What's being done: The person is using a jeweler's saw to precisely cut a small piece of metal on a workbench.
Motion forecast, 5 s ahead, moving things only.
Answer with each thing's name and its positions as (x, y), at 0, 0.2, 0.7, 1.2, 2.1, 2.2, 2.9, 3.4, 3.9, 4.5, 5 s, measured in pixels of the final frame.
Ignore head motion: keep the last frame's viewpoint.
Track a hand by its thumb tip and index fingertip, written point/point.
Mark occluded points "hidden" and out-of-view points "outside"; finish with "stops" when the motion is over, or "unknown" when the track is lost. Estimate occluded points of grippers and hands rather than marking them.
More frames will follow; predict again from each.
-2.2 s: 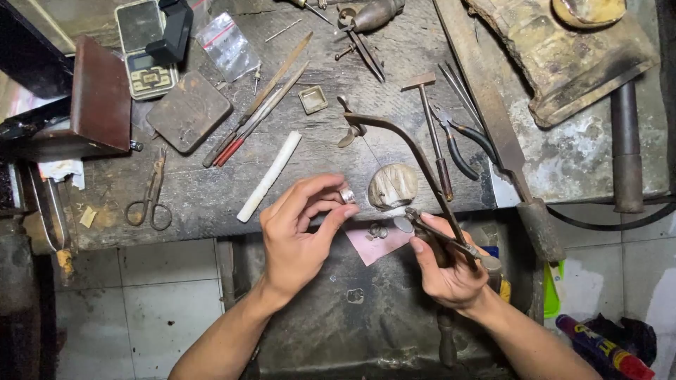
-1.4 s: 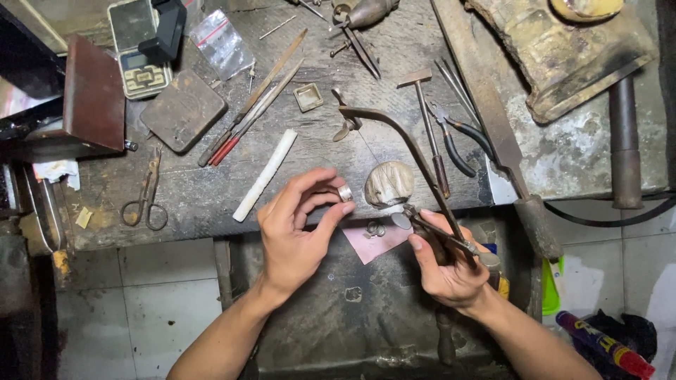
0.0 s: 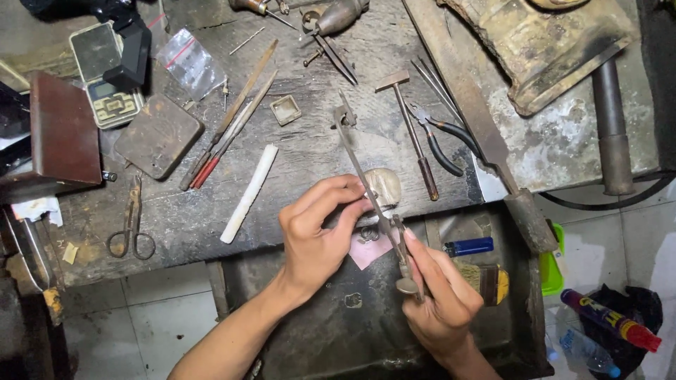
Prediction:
jeweler's saw with metal frame: (371, 195) (359, 193) (353, 194) (356, 193) (353, 192) (353, 193) (347, 192) (348, 195) (364, 220) (396, 184) (401, 175)
right hand: (413, 257)/(408, 237) (404, 254)/(403, 231) (402, 251)/(400, 231) (405, 249)/(402, 228) (403, 250)/(400, 229) (402, 250)/(400, 230) (401, 249)/(398, 228) (401, 252)/(399, 231) (407, 271)/(404, 249) (403, 251)/(400, 237) (404, 250)/(400, 231)

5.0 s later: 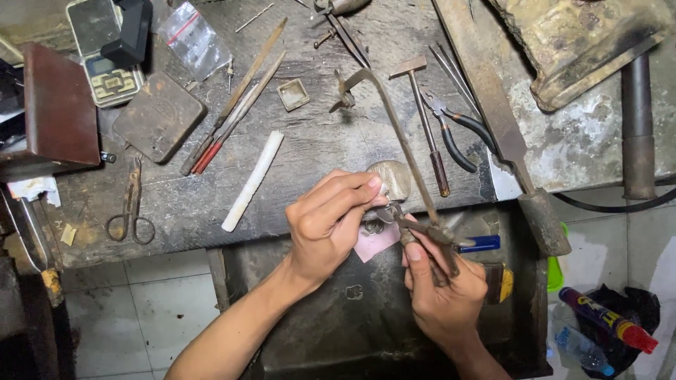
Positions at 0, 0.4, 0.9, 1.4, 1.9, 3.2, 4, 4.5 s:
jeweler's saw with metal frame: (413, 169) (428, 169) (441, 201) (440, 202) (404, 168) (378, 182) (393, 218) (408, 204)
left hand: (375, 193)/(380, 184) (375, 193)/(380, 186) (374, 192)/(379, 187) (378, 194)/(381, 187) (376, 193)/(381, 185) (374, 191)/(375, 192) (368, 188)/(373, 196) (382, 192)/(383, 178)
right hand: (412, 247)/(409, 227) (411, 254)/(409, 236) (420, 269)/(418, 253) (433, 273)/(436, 249) (415, 246)/(415, 225) (428, 249)/(412, 227) (424, 270)/(421, 245) (429, 268)/(437, 250)

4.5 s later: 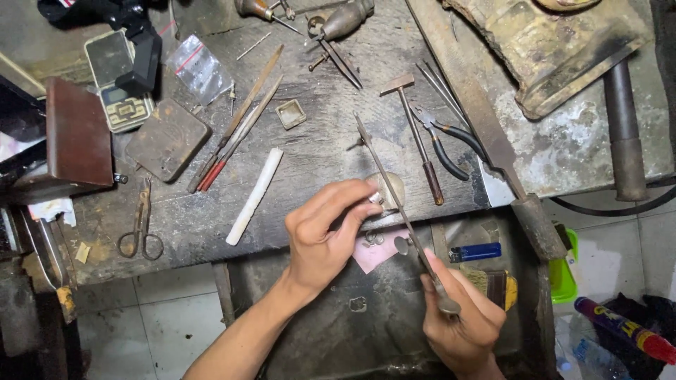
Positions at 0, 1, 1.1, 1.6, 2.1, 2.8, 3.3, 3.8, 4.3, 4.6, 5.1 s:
jeweler's saw with metal frame: (402, 213) (363, 187) (359, 186) (389, 224) (383, 215) (358, 191) (374, 215) (405, 239) (365, 197) (362, 189) (340, 197)
left hand: (375, 201)/(375, 188) (360, 202)/(366, 206) (361, 201)/(366, 208) (364, 198)/(368, 204) (370, 201)/(367, 203) (365, 198)/(375, 203) (365, 198)/(373, 203) (375, 200)/(373, 198) (364, 203)/(366, 207) (362, 202)/(367, 207) (365, 201)/(370, 197)
right hand: (426, 274)/(432, 257) (410, 248)/(401, 227) (409, 249)/(402, 228) (418, 270)/(416, 255) (431, 276)/(420, 255) (410, 250)/(405, 229) (414, 266)/(413, 244) (441, 282)/(433, 269) (414, 259)/(413, 237) (414, 252)/(407, 233) (405, 252)/(403, 232)

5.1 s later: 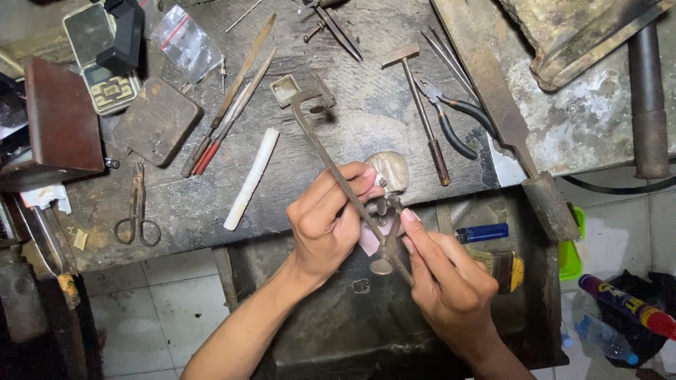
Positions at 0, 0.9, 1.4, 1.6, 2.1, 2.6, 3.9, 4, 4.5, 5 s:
jeweler's saw with metal frame: (339, 179) (402, 228) (350, 174) (348, 173) (350, 184) (399, 225) (381, 203) (392, 212) (383, 190) (360, 177)
right hand: (408, 237)/(405, 216) (447, 276)/(439, 255) (413, 238)/(409, 218) (409, 234)/(406, 214) (415, 239)/(412, 217) (444, 276)/(438, 254) (432, 249)/(427, 231) (438, 264)/(433, 240) (436, 255)/(428, 235) (416, 240)/(413, 217)

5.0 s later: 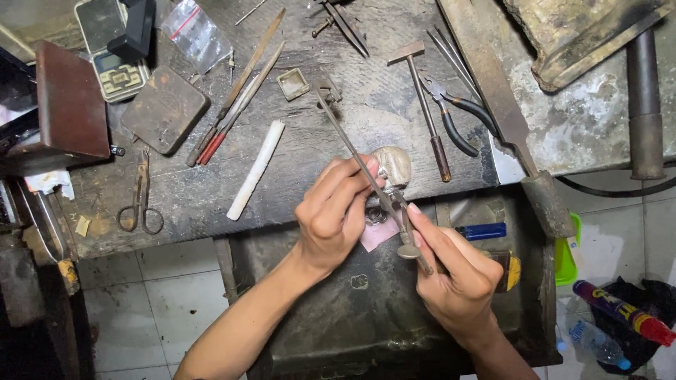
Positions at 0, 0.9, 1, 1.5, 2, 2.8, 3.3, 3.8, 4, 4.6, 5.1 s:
jeweler's saw with metal frame: (363, 169) (393, 219) (396, 218) (359, 166) (364, 165) (368, 175) (406, 226) (359, 167) (362, 166) (406, 222) (370, 170)
right hand: (417, 231)/(414, 209) (441, 269)/(433, 253) (442, 270)/(437, 253) (421, 236)/(416, 215) (416, 233)/(412, 211) (412, 241)/(416, 216) (447, 277)/(440, 261) (415, 231)/(414, 211) (418, 233)/(413, 210) (447, 272)/(434, 254) (426, 237)/(419, 215)

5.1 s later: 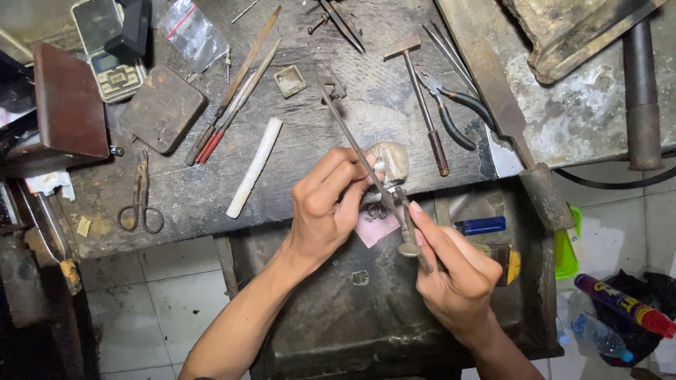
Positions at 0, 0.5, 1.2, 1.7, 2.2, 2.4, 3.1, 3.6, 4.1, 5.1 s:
jeweler's saw with metal frame: (365, 165) (359, 161) (378, 191) (468, 202) (448, 200) (456, 204) (460, 216) (458, 217) (455, 215) (508, 206)
small silver wire coil: (379, 167) (380, 165) (381, 165) (379, 165) (350, 159) (348, 160) (347, 164) (343, 166) (349, 161) (332, 163)
left hand: (369, 171)/(362, 184) (367, 173)/(375, 174) (366, 171)/(376, 177) (377, 174)/(372, 159) (354, 169)/(344, 150) (353, 171)/(341, 152) (358, 174)/(331, 143) (358, 172)/(328, 143) (359, 172)/(330, 144) (280, 187)/(273, 175)
right hand: (422, 230)/(415, 208) (417, 226)/(410, 203) (421, 244)/(416, 223) (450, 257)/(466, 233) (443, 255)/(460, 238) (443, 255)/(460, 238) (444, 260)/(449, 233) (443, 260)/(427, 261) (441, 259)/(436, 241) (452, 254)/(465, 230)

